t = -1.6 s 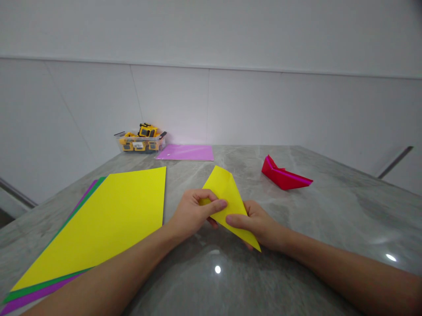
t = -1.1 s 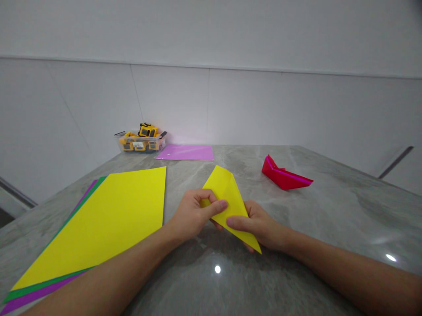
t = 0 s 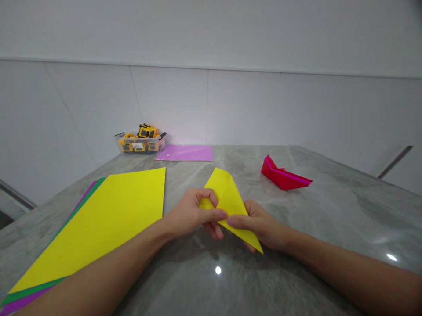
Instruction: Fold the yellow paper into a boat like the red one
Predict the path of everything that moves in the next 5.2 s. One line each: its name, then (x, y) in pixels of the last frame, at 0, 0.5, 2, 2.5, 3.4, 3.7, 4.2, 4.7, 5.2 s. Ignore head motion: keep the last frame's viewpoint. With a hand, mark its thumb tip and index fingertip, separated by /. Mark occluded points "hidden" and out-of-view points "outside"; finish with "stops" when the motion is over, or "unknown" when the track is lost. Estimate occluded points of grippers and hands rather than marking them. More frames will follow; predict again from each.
folded yellow paper: (227, 205) (216, 189) (211, 186) (222, 201) (226, 214) (227, 213) (235, 195) (234, 195) (231, 195)
left hand: (230, 215)/(218, 207) (221, 198)/(208, 196) (228, 200)/(218, 215) (235, 213)/(225, 225) (239, 227)/(234, 250) (242, 229)/(238, 251) (240, 226)/(248, 234) (237, 223)/(247, 231) (234, 223)/(242, 230)
right hand: (227, 222)/(226, 231) (228, 204)/(228, 225) (223, 223)/(241, 262) (229, 233)/(238, 260) (232, 231)/(232, 251) (229, 247)/(224, 249) (227, 211)/(231, 226) (231, 202)/(243, 229) (235, 196)/(248, 228)

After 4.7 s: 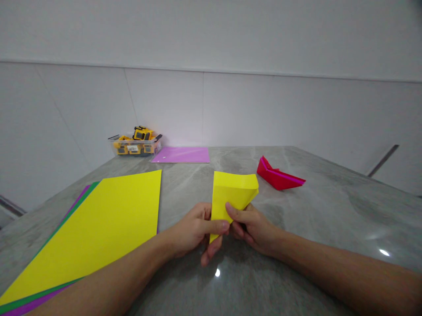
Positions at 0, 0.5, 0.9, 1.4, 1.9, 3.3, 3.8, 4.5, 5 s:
folded yellow paper: (229, 197) (227, 197) (226, 197) (227, 197) (225, 196) (220, 203) (220, 202) (210, 196) (221, 202)
left hand: (232, 224)/(243, 232) (230, 224)/(237, 231) (230, 225)/(232, 233) (224, 221)/(227, 234) (224, 222)/(227, 231) (227, 218)/(228, 227) (225, 218)/(225, 227) (213, 210)/(211, 218) (221, 219)/(222, 230)
right hand: (226, 204)/(239, 231) (230, 197)/(243, 230) (231, 194)/(246, 227) (223, 214)/(227, 234) (227, 201)/(242, 225) (231, 197)/(243, 227) (228, 202)/(245, 227) (241, 186)/(256, 210) (230, 207)/(241, 229)

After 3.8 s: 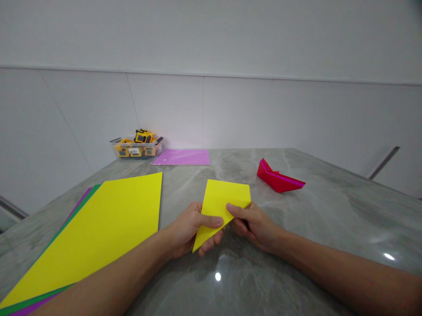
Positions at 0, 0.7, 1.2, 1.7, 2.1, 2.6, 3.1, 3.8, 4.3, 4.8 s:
folded yellow paper: (220, 205) (210, 199) (220, 204) (216, 211) (215, 209) (214, 208) (226, 187) (242, 190) (253, 190) (254, 190)
left hand: (225, 221)/(225, 230) (213, 212)/(211, 220) (221, 222)/(222, 233) (225, 225)/(230, 225) (223, 224)/(228, 225) (223, 222)/(227, 224) (217, 206)/(220, 205) (227, 213)/(221, 232) (226, 206)/(216, 232) (224, 206)/(215, 227)
right hand: (228, 205)/(245, 230) (240, 189)/(256, 212) (230, 210)/(240, 231) (227, 218)/(231, 229) (232, 207)/(245, 236) (231, 201)/(245, 232) (236, 191)/(246, 220) (231, 203)/(248, 226) (230, 205)/(247, 228) (231, 202)/(250, 225)

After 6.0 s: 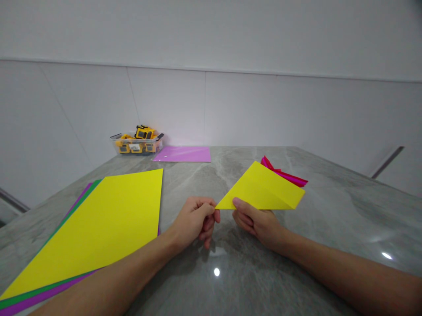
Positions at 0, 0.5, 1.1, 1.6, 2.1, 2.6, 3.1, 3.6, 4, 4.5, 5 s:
folded yellow paper: (262, 189) (261, 188) (259, 188) (256, 188) (266, 190) (261, 186) (269, 190) (271, 192) (271, 192) (255, 190) (257, 193)
left hand: (218, 211)/(218, 220) (217, 214)/(216, 223) (220, 214)/(220, 225) (223, 212)/(222, 223) (219, 210)/(219, 219) (221, 206)/(222, 219) (219, 204)/(223, 218) (217, 204)/(221, 218) (217, 207)/(216, 222) (222, 219)/(219, 227) (222, 222)/(216, 231)
right hand: (235, 199)/(252, 223) (234, 199)/(253, 223) (234, 200)/(252, 224) (237, 198)/(254, 220) (234, 198)/(250, 222) (238, 196)/(254, 221) (239, 197)/(253, 223) (238, 198)/(252, 223) (236, 199)/(252, 224) (233, 201)/(250, 225) (230, 217)/(239, 235)

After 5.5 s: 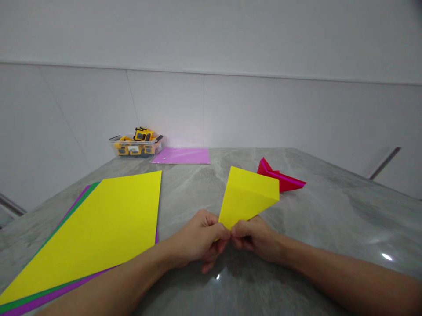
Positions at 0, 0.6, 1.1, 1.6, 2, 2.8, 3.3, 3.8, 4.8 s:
folded yellow paper: (245, 195) (237, 193) (232, 197) (224, 206) (225, 207) (222, 206) (218, 207) (219, 199) (226, 211)
left hand: (228, 238)/(221, 252) (232, 221)/(221, 245) (230, 213)/(225, 235) (217, 197)/(217, 207) (219, 199)/(219, 210) (217, 198)/(219, 209) (216, 197)/(216, 209) unknown
right hand: (236, 232)/(240, 245) (237, 224)/(246, 237) (235, 224)/(246, 236) (233, 232)/(239, 242) (234, 233)/(242, 242) (239, 225)/(241, 228) (241, 221)/(245, 228) (235, 203)/(246, 224) (225, 222)/(218, 220)

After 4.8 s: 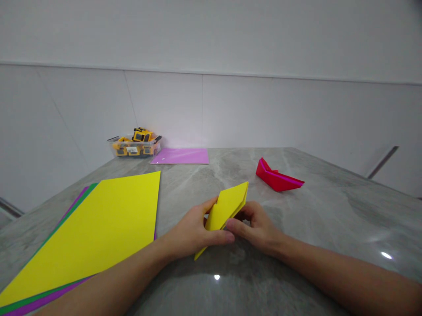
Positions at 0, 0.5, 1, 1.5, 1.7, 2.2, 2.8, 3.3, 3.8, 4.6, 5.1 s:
folded yellow paper: (224, 212) (215, 201) (213, 188) (217, 221) (219, 236) (217, 239) (217, 251) (218, 253) (219, 265) (222, 271) (223, 274)
left hand: (235, 238)/(232, 201) (213, 206)/(224, 209) (211, 204)/(213, 188) (210, 205)/(217, 189) (208, 219)/(217, 210) (214, 212)/(217, 206) (218, 234)/(219, 230) (220, 233)/(220, 233) (226, 222)/(215, 234) (223, 249)/(219, 250) (223, 253)/(220, 252)
right hand: (223, 222)/(217, 220) (231, 208)/(232, 222) (230, 199)/(228, 199) (245, 220)/(226, 209) (240, 212)/(231, 218) (227, 220)/(228, 228) (224, 235)/(218, 231) (223, 237)/(217, 232) (219, 238)/(219, 243) (217, 237)/(221, 235) (220, 224)/(220, 229)

